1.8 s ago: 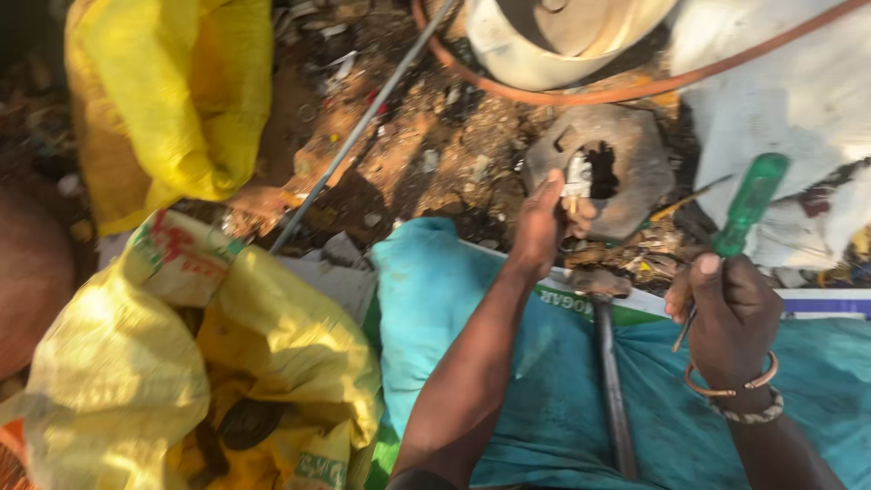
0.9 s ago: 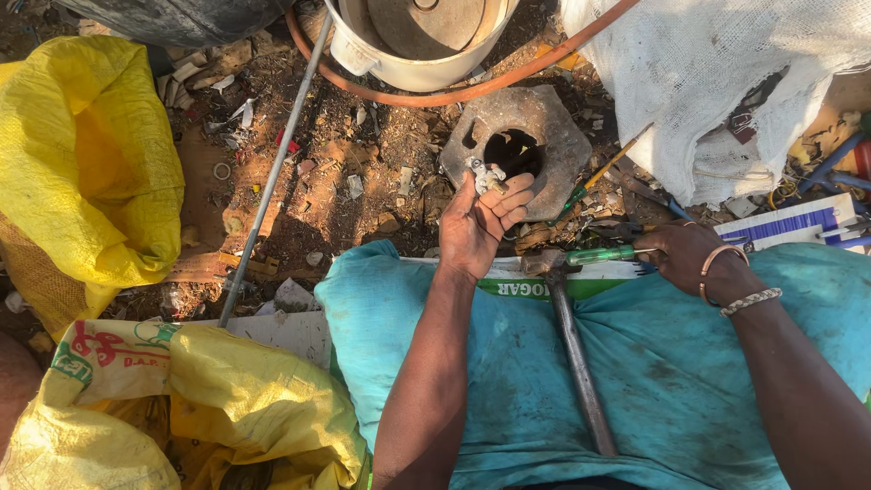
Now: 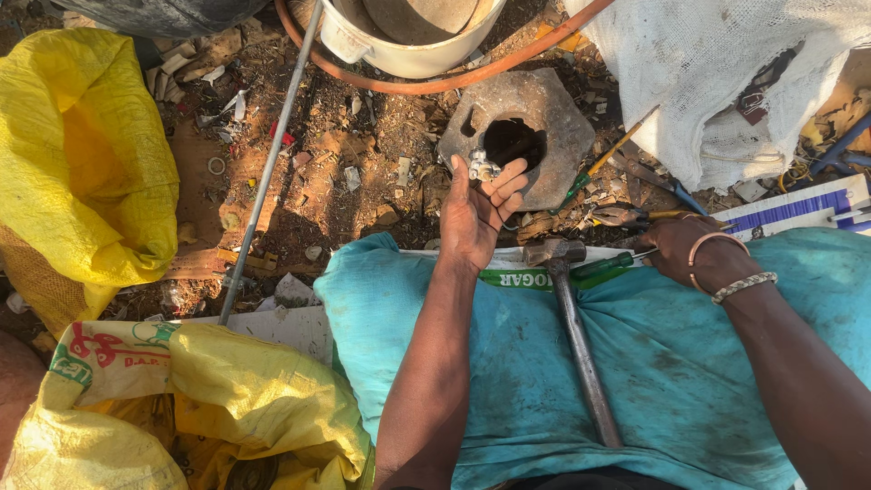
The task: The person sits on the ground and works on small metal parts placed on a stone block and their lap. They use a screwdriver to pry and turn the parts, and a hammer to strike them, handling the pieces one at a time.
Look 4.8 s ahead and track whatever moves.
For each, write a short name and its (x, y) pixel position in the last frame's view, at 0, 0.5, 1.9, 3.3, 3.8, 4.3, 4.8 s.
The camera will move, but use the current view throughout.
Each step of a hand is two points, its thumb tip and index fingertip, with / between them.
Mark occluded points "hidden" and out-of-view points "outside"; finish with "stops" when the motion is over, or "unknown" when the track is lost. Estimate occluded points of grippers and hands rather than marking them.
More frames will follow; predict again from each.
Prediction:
small metal part: (482, 166) (491, 173) (536, 183) (554, 188) stops
green-handled screwdriver: (629, 260) (616, 234) stops
metal-handled hammer: (576, 333) (577, 329) (605, 336) (626, 276) (628, 275) (622, 279) (641, 284)
left hand: (454, 160)/(497, 158) (468, 158)/(496, 170) (543, 201)/(537, 168) (556, 204)/(557, 174) stops
right hand: (654, 259)/(639, 244) (546, 355)/(562, 307) (578, 303)/(574, 302) (596, 278)/(624, 223) (600, 277)/(628, 219) (595, 278)/(623, 216) (610, 281)/(640, 218)

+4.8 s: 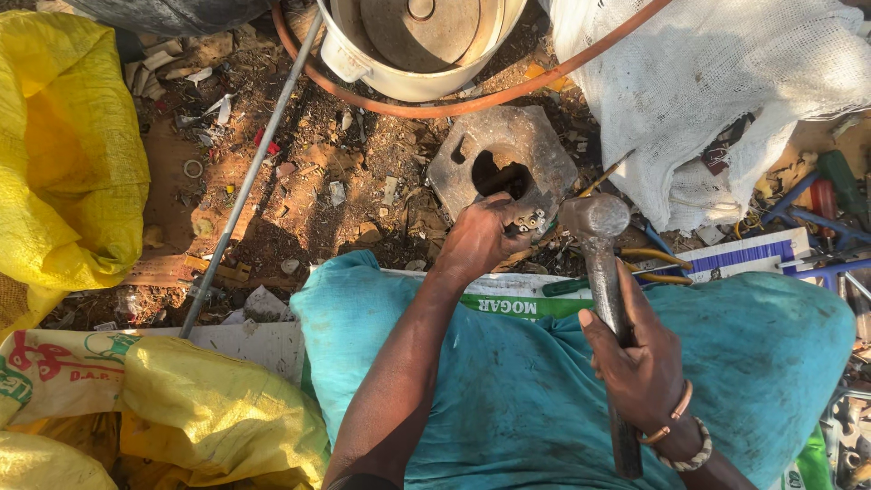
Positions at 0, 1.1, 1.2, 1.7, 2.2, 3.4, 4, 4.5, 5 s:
small metal part: (528, 222) (534, 215) (535, 218) (533, 216) (541, 221) (468, 180) (443, 189) (436, 192) (426, 200)
green-handled screwdriver: (612, 278) (612, 278) (612, 278) (612, 278) (612, 278) (622, 289) (599, 292) (580, 311) (524, 333)
metal-handled hammer: (611, 320) (613, 332) (609, 328) (592, 319) (607, 317) (504, 303) stops
left hand: (530, 239)/(533, 207) (545, 239)/(532, 194) (548, 241)/(537, 196) (543, 236)/(541, 205) (540, 238)/(542, 203) (460, 178)/(462, 152) (446, 160)/(449, 161) (408, 158)/(426, 165) (395, 167)/(413, 183)
right hand: (582, 316)/(611, 257) (587, 322)/(612, 268) (586, 320)/(612, 263) (573, 314)/(601, 259) (580, 312)/(610, 255) (557, 305)/(575, 300) (611, 310)/(640, 282) (595, 330)/(601, 298) (550, 348)/(555, 314)

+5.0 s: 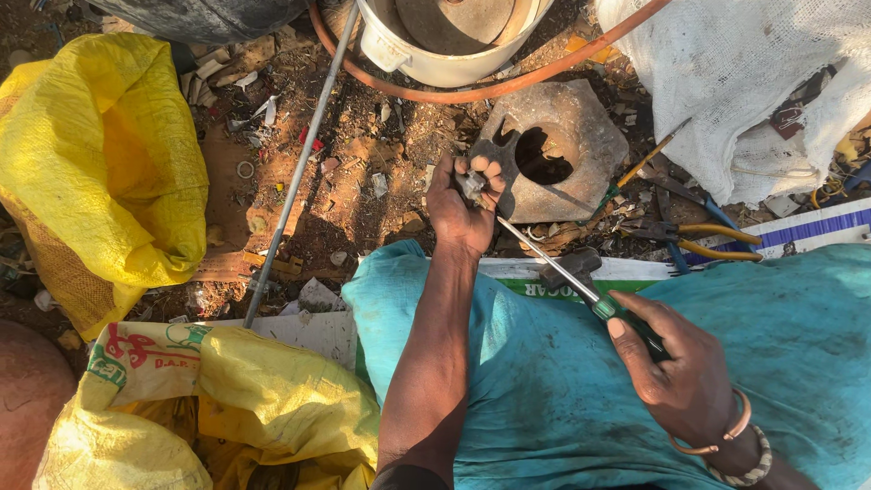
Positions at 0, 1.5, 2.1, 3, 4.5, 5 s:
small metal part: (474, 185) (467, 194) (469, 198) (462, 207) (478, 186) (495, 182)
green-handled screwdriver: (596, 301) (573, 312) (558, 298) (544, 275) (621, 278) (539, 307)
left hand: (442, 155)/(460, 170) (414, 160)/(446, 184) (418, 161)/(447, 186) (420, 158)/(440, 186) (457, 167)/(469, 157) (489, 199)/(497, 147)
right hand: (612, 325)/(615, 291) (584, 339)/(595, 302) (568, 331)/(576, 293) (562, 316)/(550, 278) (628, 307)/(629, 269) (558, 345)/(549, 308)

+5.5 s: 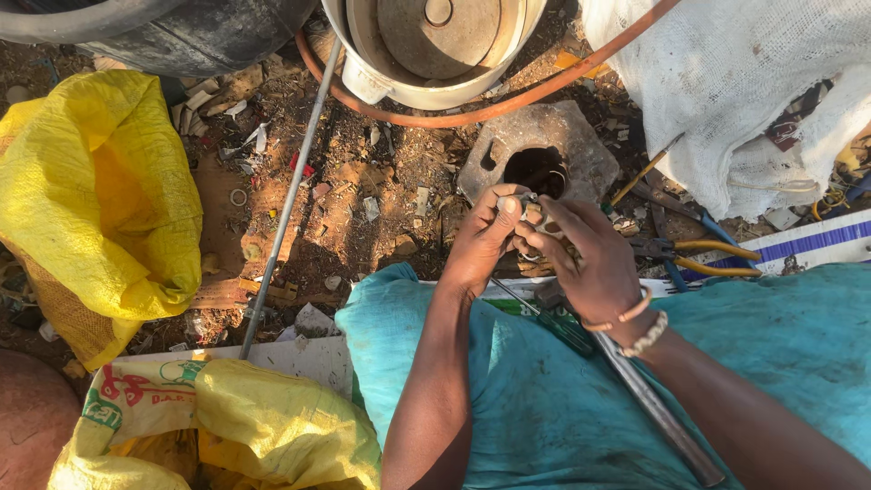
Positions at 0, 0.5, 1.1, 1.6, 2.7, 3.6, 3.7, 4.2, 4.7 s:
small metal part: (528, 208) (494, 153) stops
left hand: (507, 199)/(521, 192) (425, 173)/(442, 171) (429, 179)/(436, 176) (408, 187)/(420, 188) (412, 203)/(408, 206) (417, 194)/(406, 202) (420, 192)/(408, 200) (415, 195)/(406, 203) (421, 191)/(411, 198)
right hand: (537, 242)/(549, 203) (511, 157)/(504, 141) (558, 235)/(556, 216) (590, 441)/(611, 444) outside outside outside outside outside

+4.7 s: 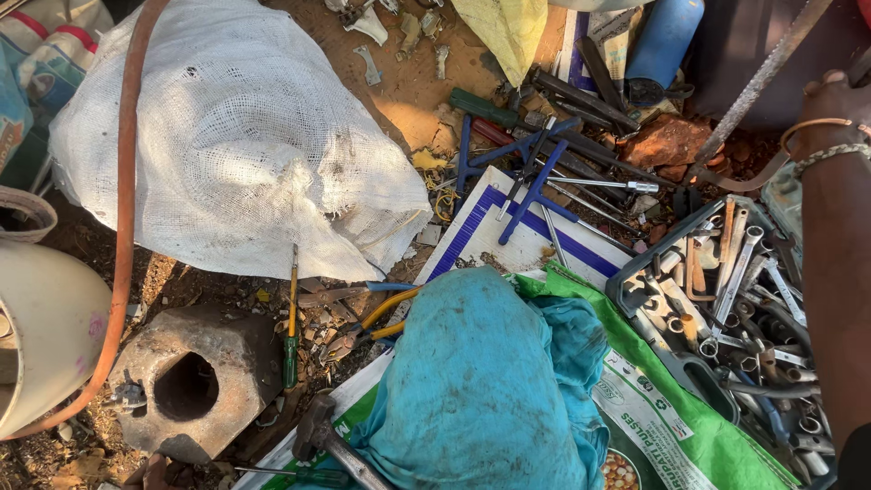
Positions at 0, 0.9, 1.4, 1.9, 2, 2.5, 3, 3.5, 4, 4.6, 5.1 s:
metal-handled hammer: (352, 461) (352, 461) (352, 461) (352, 461) (352, 461) (355, 468) (357, 474) (410, 412) (433, 403) (428, 416) (429, 420)
flat steel chisel: hidden hidden hidden (439, 271) (332, 307) (272, 406) (149, 415) (127, 433) (129, 423) stops
rusty hacksaw: (776, 88) (759, 102) hidden hidden hidden hidden hidden hidden hidden hidden hidden
left hand: (136, 442)/(140, 447) (155, 446)/(156, 446) (138, 456)/(143, 455) (128, 448)/(137, 448) (121, 457)/(130, 455) (255, 414)/(294, 416) (138, 428)/(160, 392) (133, 439)/(128, 426) (130, 430)/(129, 421) stops
right hand: (802, 58)/(804, 58) (572, 151)/(575, 130) unknown

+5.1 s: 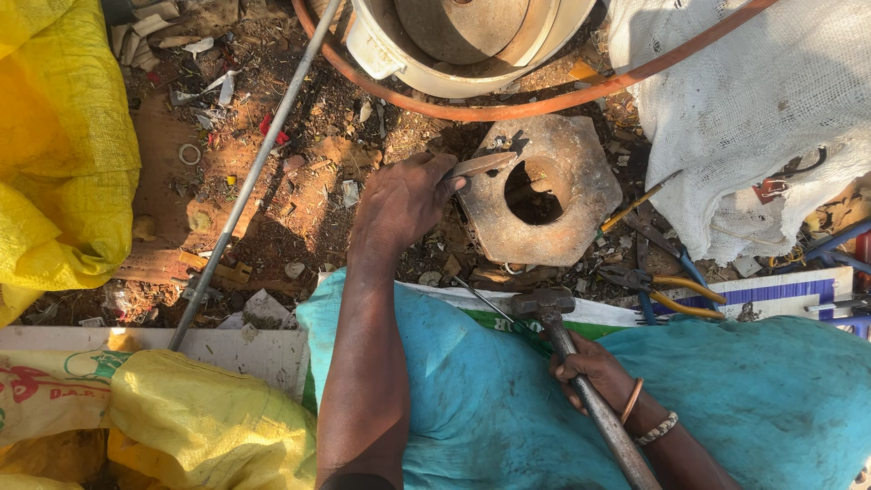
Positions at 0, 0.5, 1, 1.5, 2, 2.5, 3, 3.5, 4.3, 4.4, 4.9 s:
metal-handled hammer: (585, 385) (592, 380) (561, 246) (622, 323) (622, 315) (679, 213) (607, 313) (600, 342) (601, 336) (609, 314) (581, 243)
flat steel chisel: (461, 169) (468, 170) (471, 171) (464, 163) (474, 164) (473, 161) (450, 141) (469, 149) (472, 147) (472, 146) (477, 134)
left hand: (464, 181)/(451, 162) (466, 181)/(454, 171) (452, 181)/(456, 165) (449, 184)/(444, 161) (450, 178)/(452, 162) (441, 178)/(446, 169) (454, 156)/(435, 145) (442, 160)/(459, 131) (442, 150)/(469, 125) (443, 151)/(468, 126) (444, 135)/(468, 110)
right hand: (563, 372)/(543, 336) (565, 374)/(566, 330) (547, 233)/(595, 160) (591, 308)/(622, 244) (590, 305)/(623, 238) (633, 227)/(707, 150) (583, 298)/(592, 242) (579, 317)/(568, 290) (574, 311)/(578, 275) (583, 301)/(601, 243) (554, 238)/(581, 173)

